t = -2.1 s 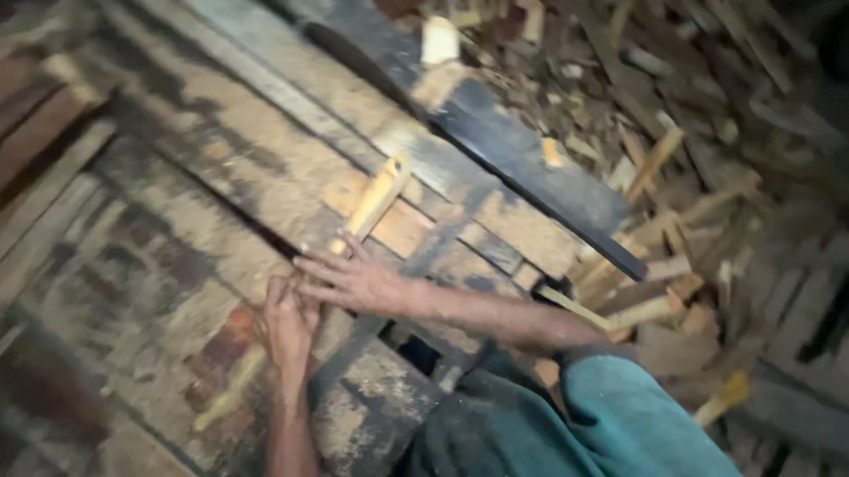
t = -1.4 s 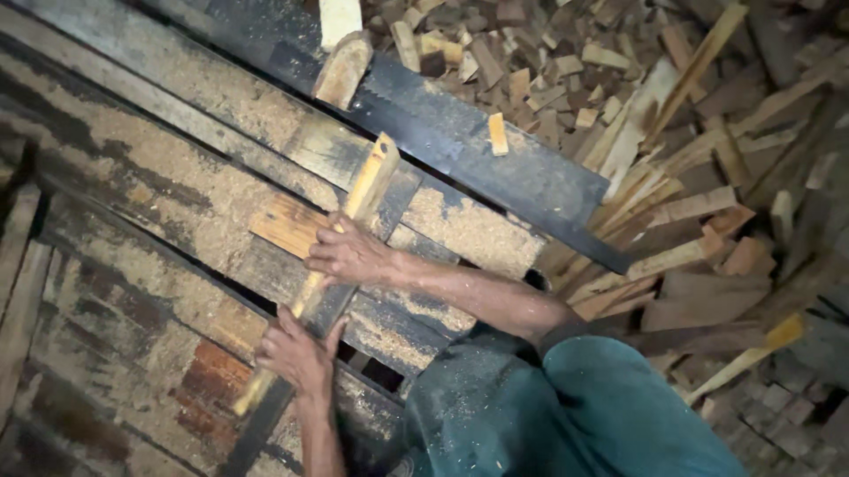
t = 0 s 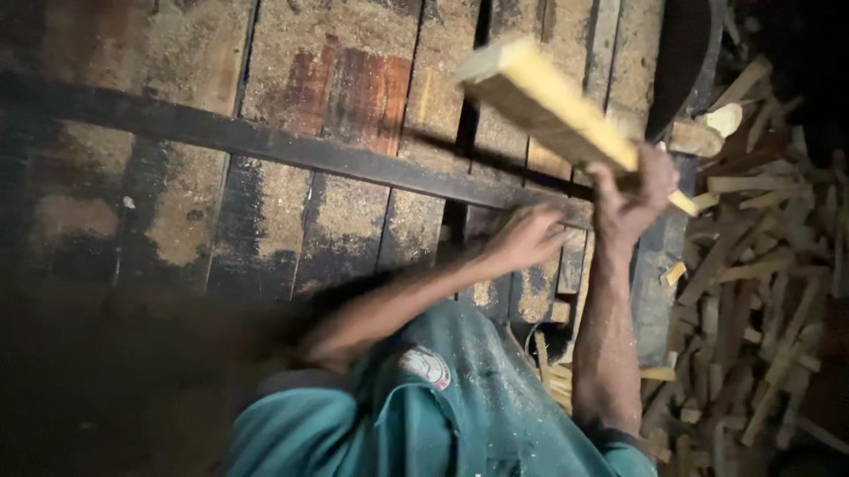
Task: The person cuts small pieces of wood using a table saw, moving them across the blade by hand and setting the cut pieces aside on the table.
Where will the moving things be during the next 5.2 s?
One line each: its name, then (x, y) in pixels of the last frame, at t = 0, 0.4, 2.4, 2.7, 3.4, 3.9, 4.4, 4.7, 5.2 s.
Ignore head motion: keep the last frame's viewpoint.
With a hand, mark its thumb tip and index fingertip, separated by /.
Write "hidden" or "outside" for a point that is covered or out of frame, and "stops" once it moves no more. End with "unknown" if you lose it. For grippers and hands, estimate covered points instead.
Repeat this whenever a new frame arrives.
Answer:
pale yellow wood slat: (577, 126) (543, 168) hidden hidden hidden hidden hidden hidden hidden
orange-brown wood slat: hidden hidden outside outside (582, 166) (573, 128) (532, 155) (562, 202) (553, 113)
sliding saw table with metal fence: (352, 162) (352, 162) (352, 162) (352, 162) (366, 139) (354, 77) (318, 139) (361, 181) (361, 181)
left hand: (571, 232)/(569, 210) (488, 214)/(502, 137) outside outside (542, 189)/(560, 142) (518, 165)/(551, 97) (509, 166)/(505, 146) (548, 213)/(547, 186) (589, 230)/(591, 205)
right hand: (591, 164)/(624, 146) (528, 179)/(552, 157) unknown

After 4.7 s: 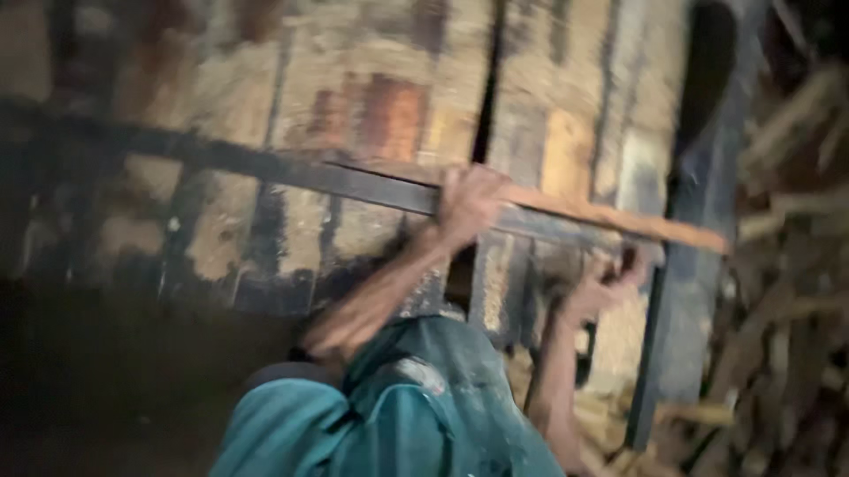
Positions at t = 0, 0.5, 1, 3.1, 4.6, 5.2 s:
orange-brown wood slat: (524, 197) (471, 109) (500, 170) hidden hidden hidden
wide reddish-brown plank: hidden hidden hidden outside (650, 114) (605, 144)
sliding saw table with metal fence: (371, 188) (371, 188) (371, 188) (371, 188) (291, 134) (251, 147)
left hand: (512, 210)/(507, 184) (540, 220)/(541, 196) (451, 215)/(437, 153) outside (457, 170)/(462, 95) (418, 179)/(414, 92)
right hand: (597, 239)/(641, 235) (527, 141)/(555, 124) (492, 180)/(515, 162) (799, 167)/(833, 148) (500, 130)/(530, 111) (490, 128)/(498, 124)

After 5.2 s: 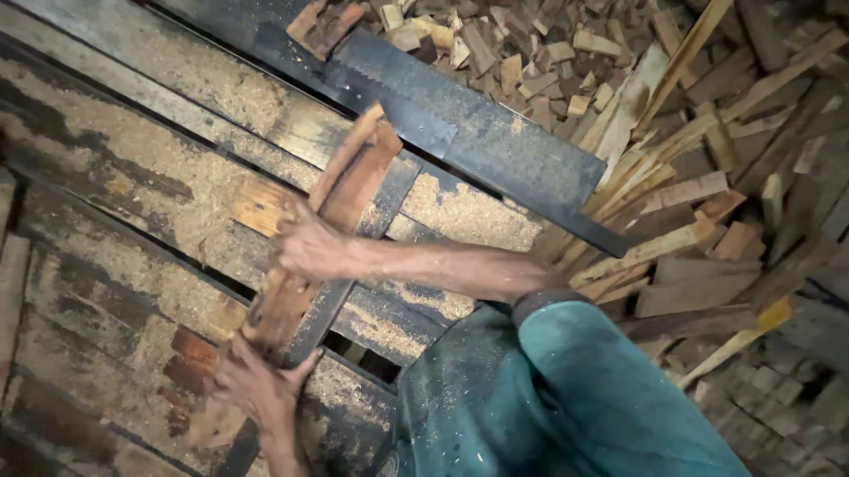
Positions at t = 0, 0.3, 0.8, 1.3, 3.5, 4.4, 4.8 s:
wide reddish-brown plank: (302, 272) (322, 271) (353, 256) (306, 233) (305, 264) (304, 288) (303, 276)
sliding saw table with metal fence: (248, 444) (248, 432) (263, 427) (256, 414) (316, 379) (316, 379) (288, 375)
left hand: (315, 349)/(234, 334) (316, 343)/(262, 349) (348, 325)/(283, 327) (322, 314)/(248, 305) (454, 351)/(437, 322) (306, 323)/(269, 319) (321, 324)/(286, 312)
right hand: (295, 270)/(294, 262) (311, 274)/(307, 271) (348, 253)/(330, 242) (304, 238)/(298, 219) (319, 268)/(293, 244) (325, 274)/(306, 252) (311, 274)/(291, 254)

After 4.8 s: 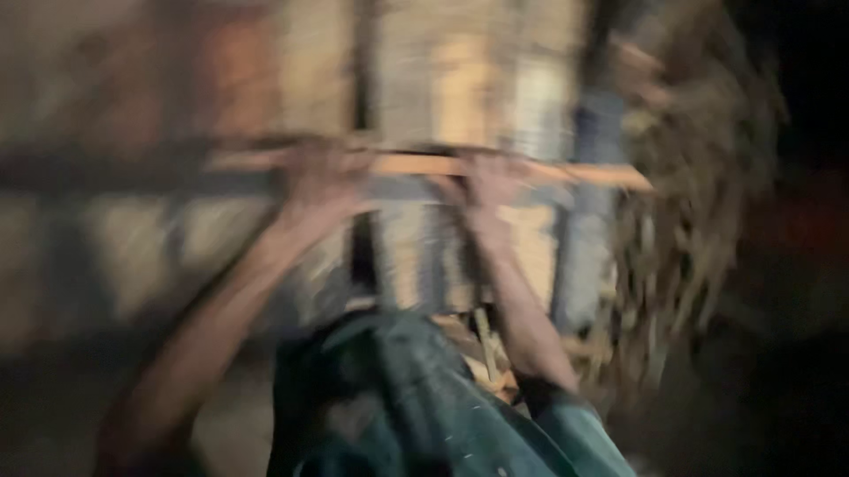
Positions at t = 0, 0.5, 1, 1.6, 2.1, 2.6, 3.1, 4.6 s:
wide reddish-brown plank: (431, 164) (488, 70) (556, 212) hidden hidden hidden hidden hidden
short mottled light-orange plank: hidden hidden hidden outside outside outside (444, 174) (461, 193)
sliding saw table with metal fence: (239, 179) (214, 94) (254, 295) (180, 179) (215, 240) (239, 227) (279, 281) (235, 239)
left hand: (370, 202)/(366, 157) (353, 151)/(362, 20) (401, 262)/(402, 176) outside outside (136, 39)/outside (396, 202)/(418, 163) (422, 210)/(395, 188)
right hand: (432, 170)/(469, 150) (441, 91)/(474, 44) (535, 201)/(564, 182) (496, 162)/(514, 157) (452, 191)/(463, 182) (454, 206)/(468, 198) (411, 173)/(440, 135) (438, 210)/(465, 182)

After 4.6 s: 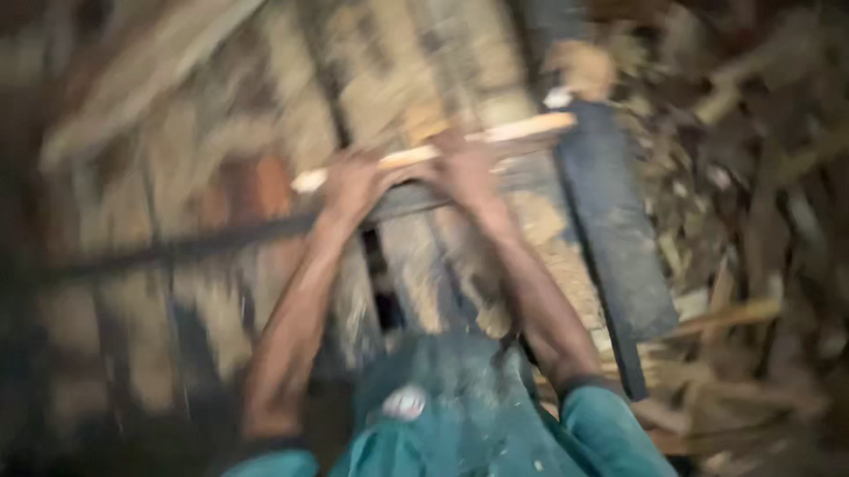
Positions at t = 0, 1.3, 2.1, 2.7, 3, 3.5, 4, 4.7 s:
short mottled light-orange plank: (435, 151) (433, 137) (441, 133) (433, 131) (416, 135) (423, 141) (460, 71) (490, 132)
sliding saw table with metal fence: (265, 229) (252, 229) (252, 229) (252, 229) (252, 229) (244, 226) (309, 162) (284, 220)
left hand: (405, 176)/(379, 165) (411, 188)/(382, 140) (423, 196)/(382, 141) (405, 165)/(381, 128) (389, 158)/(371, 128) (408, 200)/(383, 149) (437, 153)/(394, 78) (418, 165)/(404, 151)
right hand: (417, 171)/(433, 139) (419, 158)/(435, 126) (413, 156)/(426, 121) (395, 161)/(414, 125) (395, 159)/(417, 127) (392, 164)/(402, 136) (427, 94)/(439, 53) (510, 153)/(546, 111)

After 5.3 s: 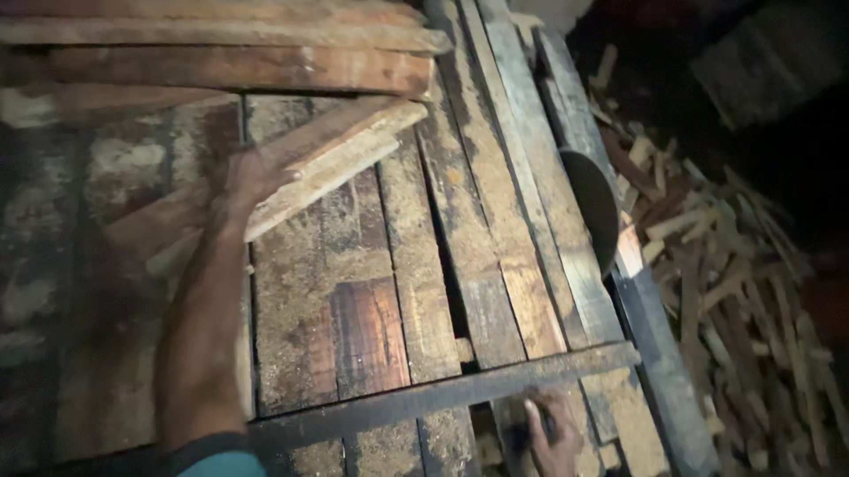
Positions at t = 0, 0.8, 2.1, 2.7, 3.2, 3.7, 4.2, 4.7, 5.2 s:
long dark brown plank: (259, 172) (446, 316) (538, 317) (518, 289) (514, 316) (525, 282) (544, 330) (590, 331) (545, 325)
sliding saw table with metal fence: (378, 409) (378, 409) (407, 362) (378, 368) (377, 372) (403, 333) (420, 410) (381, 420) (381, 420)
left hand: (299, 180)/(281, 162) (446, 350)/(428, 300) (527, 356)/(513, 305) (522, 345)/(524, 275) (522, 363)/(512, 302) (543, 326)/(545, 258) (561, 377)/(557, 324) (595, 343)/(572, 324) (530, 367)/(519, 338)
right hand: (533, 406)/(537, 397) (470, 325)/(487, 279) (546, 319)/(559, 304) (534, 292)/(538, 282) (521, 321)/(534, 303) (541, 277)/(548, 265) (562, 344)/(564, 325) (655, 376)/(643, 340) (524, 340)/(536, 316)

